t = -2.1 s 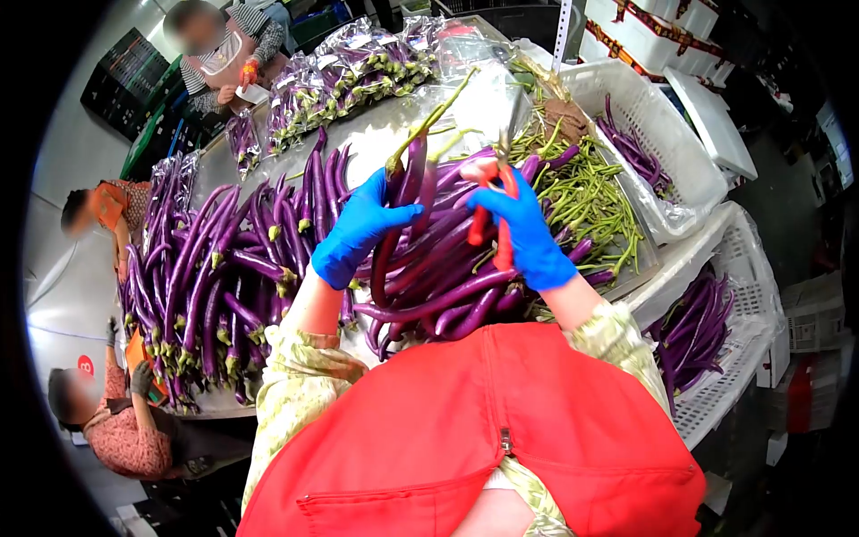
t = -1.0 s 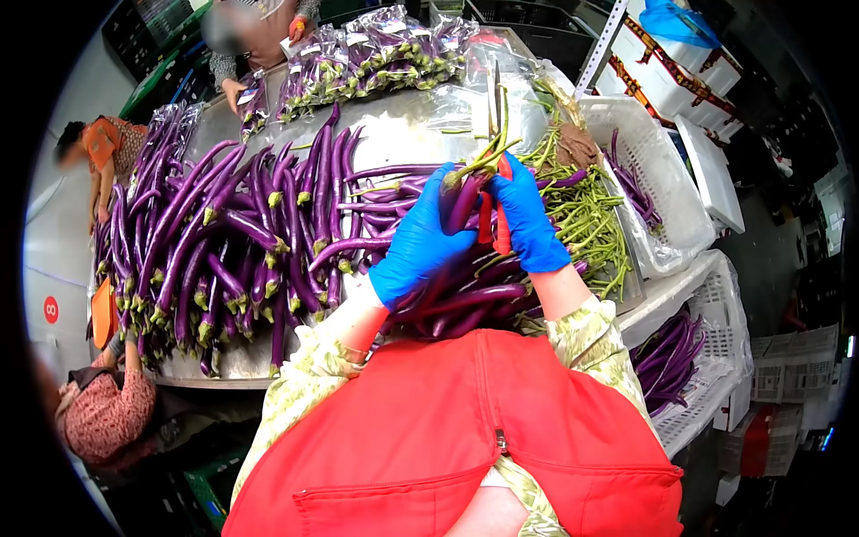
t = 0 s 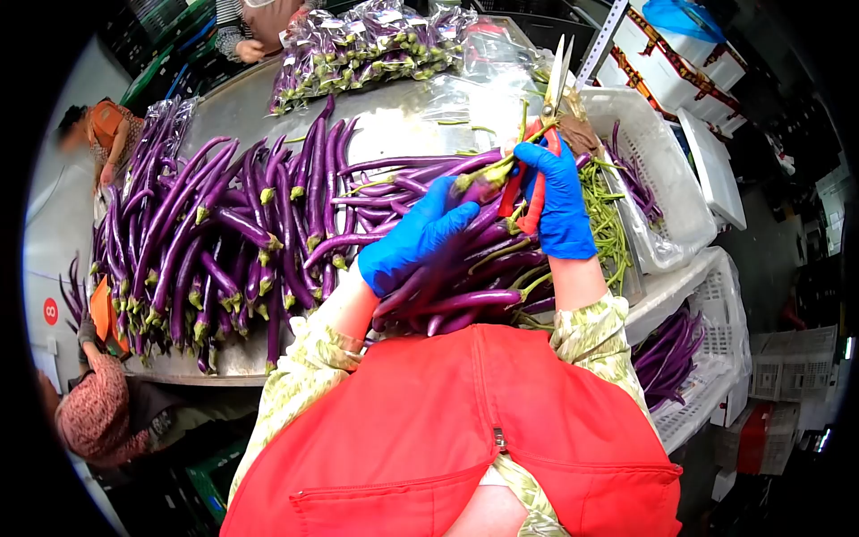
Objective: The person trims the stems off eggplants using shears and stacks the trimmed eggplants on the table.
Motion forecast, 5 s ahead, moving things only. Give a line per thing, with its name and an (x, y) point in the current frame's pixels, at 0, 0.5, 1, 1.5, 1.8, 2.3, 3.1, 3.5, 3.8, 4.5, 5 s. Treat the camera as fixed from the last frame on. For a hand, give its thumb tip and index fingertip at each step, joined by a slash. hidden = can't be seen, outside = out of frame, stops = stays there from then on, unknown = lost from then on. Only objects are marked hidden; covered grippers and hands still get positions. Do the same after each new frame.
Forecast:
red-handled shears: (545, 130) (545, 129) (541, 134) (546, 223) (545, 236) (546, 242) (543, 232) (573, 239) (562, 232) (603, 238) (594, 236)
bunch of long purple eggplants: (450, 226) (456, 228) (459, 224) (430, 185) (451, 221) (470, 246) (469, 252) (264, 158) (100, 184) hidden hidden
left hand: (480, 207)/(481, 176) (484, 155)/(494, 165) (501, 205)/(501, 157) (464, 195)/(455, 143) (489, 240)/(494, 188) (510, 272)/(516, 227) (496, 275)/(497, 218) (281, 124)/(264, 109) (81, 200)/(82, 206) (127, 219)/(147, 218) (453, 170)/(437, 145)
right hand: (522, 144)/(519, 130) (520, 148)/(518, 128) (512, 142)/(515, 129) (549, 249)/(550, 214) (552, 263)/(547, 230) (550, 263)/(545, 238) (543, 257)/(547, 222) (553, 251)/(560, 220) (544, 255)/(549, 221) (580, 247)/(588, 226) (575, 238)/(576, 217)

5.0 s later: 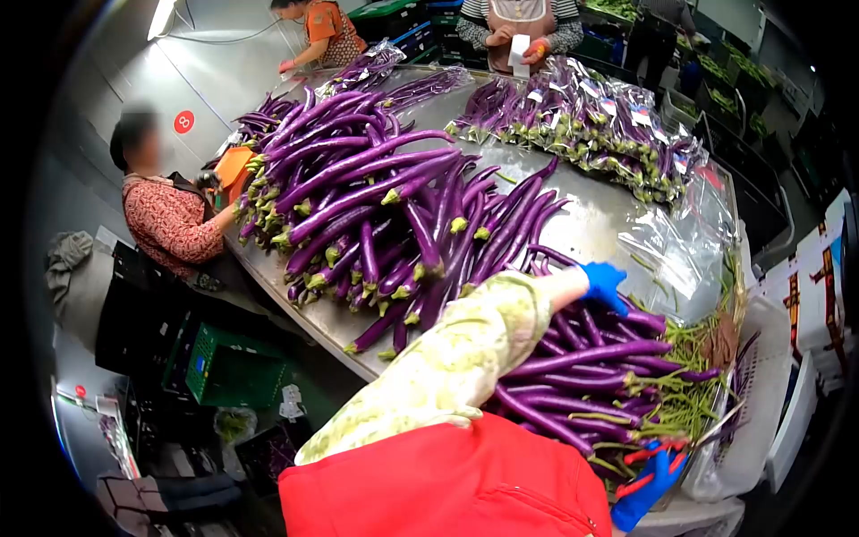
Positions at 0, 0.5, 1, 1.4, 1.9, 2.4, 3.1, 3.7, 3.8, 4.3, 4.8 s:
red-handled shears: (675, 458) (670, 442) (667, 437) (662, 443) (674, 471) (652, 469) (641, 469) (646, 461) (646, 456) (661, 458) (668, 485)
bunch of long purple eggplants: (611, 315) (611, 315) (614, 321) (626, 336) (639, 298) (617, 368) (615, 373) (603, 398) (604, 399) (601, 407) (598, 359)
left hand: (621, 316)/(621, 278) (606, 342)/(605, 325) (616, 341)/(620, 341) (615, 354)/(626, 348) (616, 335)/(638, 305) (584, 396)/(622, 357) (577, 407)/(616, 371) (564, 416)/(607, 387) (565, 416)/(607, 387) (565, 424)/(610, 395) (563, 398)/(595, 358)
right hand: (662, 451)/(676, 433) (660, 436)/(672, 418) (658, 431)/(670, 415) (656, 436)/(669, 422) (650, 477)/(671, 462) (628, 481)/(659, 459) (622, 485)/(630, 472) (631, 466)/(647, 447) (632, 461)/(646, 447) (645, 465)/(671, 450) (652, 487)/(667, 473)

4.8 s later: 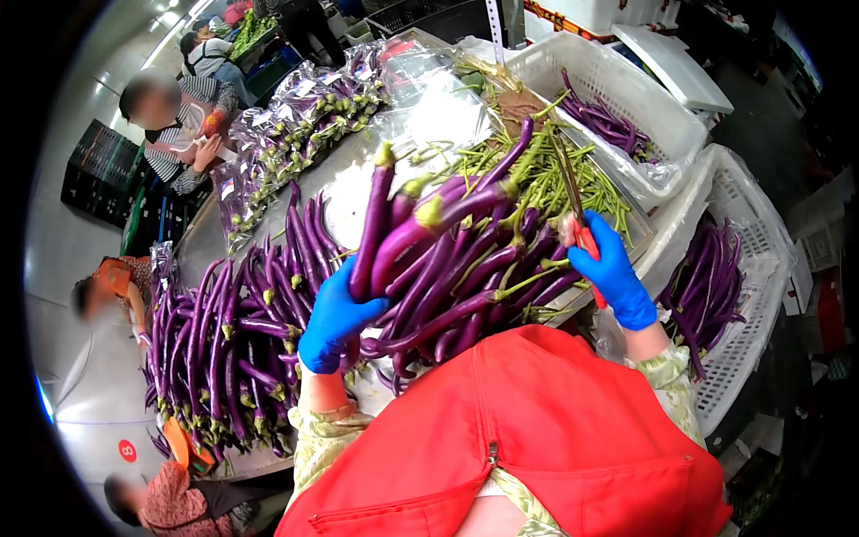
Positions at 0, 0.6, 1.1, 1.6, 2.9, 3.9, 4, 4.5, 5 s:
red-handled shears: (581, 228) (550, 228) (528, 185) (431, 226) (556, 198) (578, 228) (554, 233) (522, 201) (548, 177)
bunch of long purple eggplants: (384, 252) (365, 272) (371, 272) (367, 288) hidden hidden hidden hidden hidden
pair of long purple eggplants: hidden hidden hidden hidden hidden (394, 154) (384, 161) (406, 221) (334, 194)
left hand: (386, 302)/(377, 255) (369, 320)/(360, 276) (388, 323)/(380, 267) (393, 335)/(392, 264) (166, 315)/(170, 296) (387, 180)/(386, 144) (380, 191)/(376, 155) (391, 245)/(401, 202) (352, 220)/(344, 177)
right hand: (570, 248)/(566, 226) (554, 252)/(549, 222) (513, 214)/(509, 190) (408, 223)/(400, 196) (549, 206)/(535, 191) (564, 243)/(559, 227) (543, 250)/(539, 228) (520, 227)/(509, 204) (527, 200)/(526, 188)

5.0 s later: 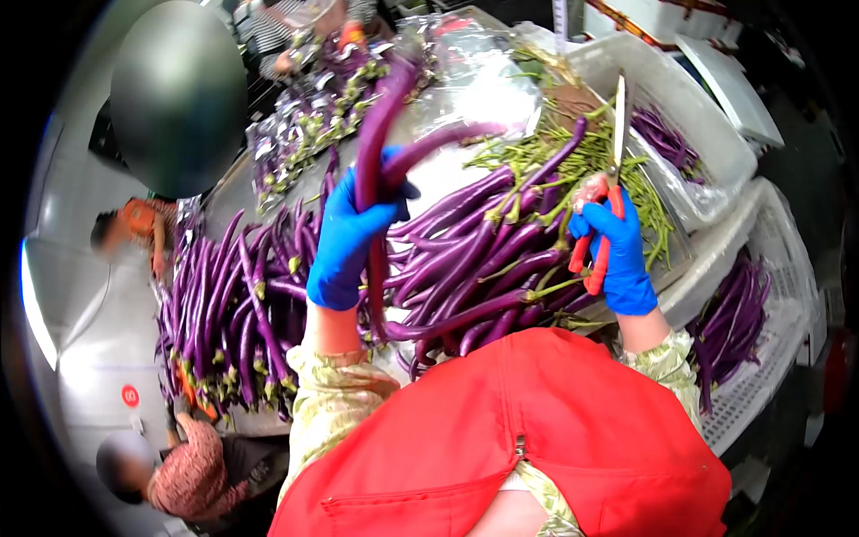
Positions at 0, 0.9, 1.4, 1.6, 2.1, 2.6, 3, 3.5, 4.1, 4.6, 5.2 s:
red-handled shears: (609, 191) (491, 125) (546, 84) (532, 151) (526, 168) (531, 183) (540, 179) (685, 240) (630, 297) (604, 290) (579, 280)
pair of long purple eggplants: (381, 175) (414, 300) (344, 186) (347, 210) (369, 250) (167, 284) hidden hidden hidden hidden hidden
bunch of long purple eggplants: hidden hidden hidden hidden hidden hidden hidden hidden (493, 288) (511, 278) (505, 285)
left hand: (398, 206)/(394, 157) (376, 303)/(394, 239) (369, 193)/(395, 151) (362, 228)/(399, 195) (381, 258)/(416, 232) (150, 295)/(154, 275) (147, 289)/(158, 273) (407, 292)/(399, 246) (476, 302)/(469, 275) (530, 280)/(515, 238) (538, 288)/(545, 250)
right hand: (585, 212)/(584, 197) (481, 138)/(468, 122) (514, 117)/(512, 79) (535, 192)/(513, 153) (521, 197)/(503, 162) (523, 200)/(514, 177) (532, 202)/(525, 178) (672, 255)/(667, 224) (615, 311)/(614, 291) (589, 305)/(589, 284) (565, 301)/(562, 272)

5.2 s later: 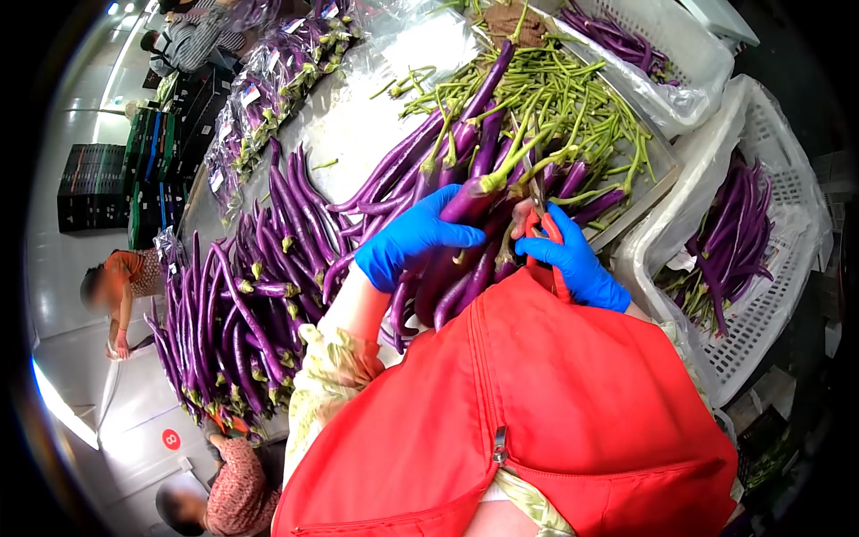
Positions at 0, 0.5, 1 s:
red-handled shears: (540, 217) (526, 206) (549, 184)
bunch of long purple eggplants: (450, 242) (432, 260) (374, 256)
left hand: (484, 240)/(490, 191) (432, 290)/(468, 205) (367, 226)/(408, 202)
right hand: (526, 245)/(518, 211) (510, 243)/(496, 200) (559, 199)/(538, 161)

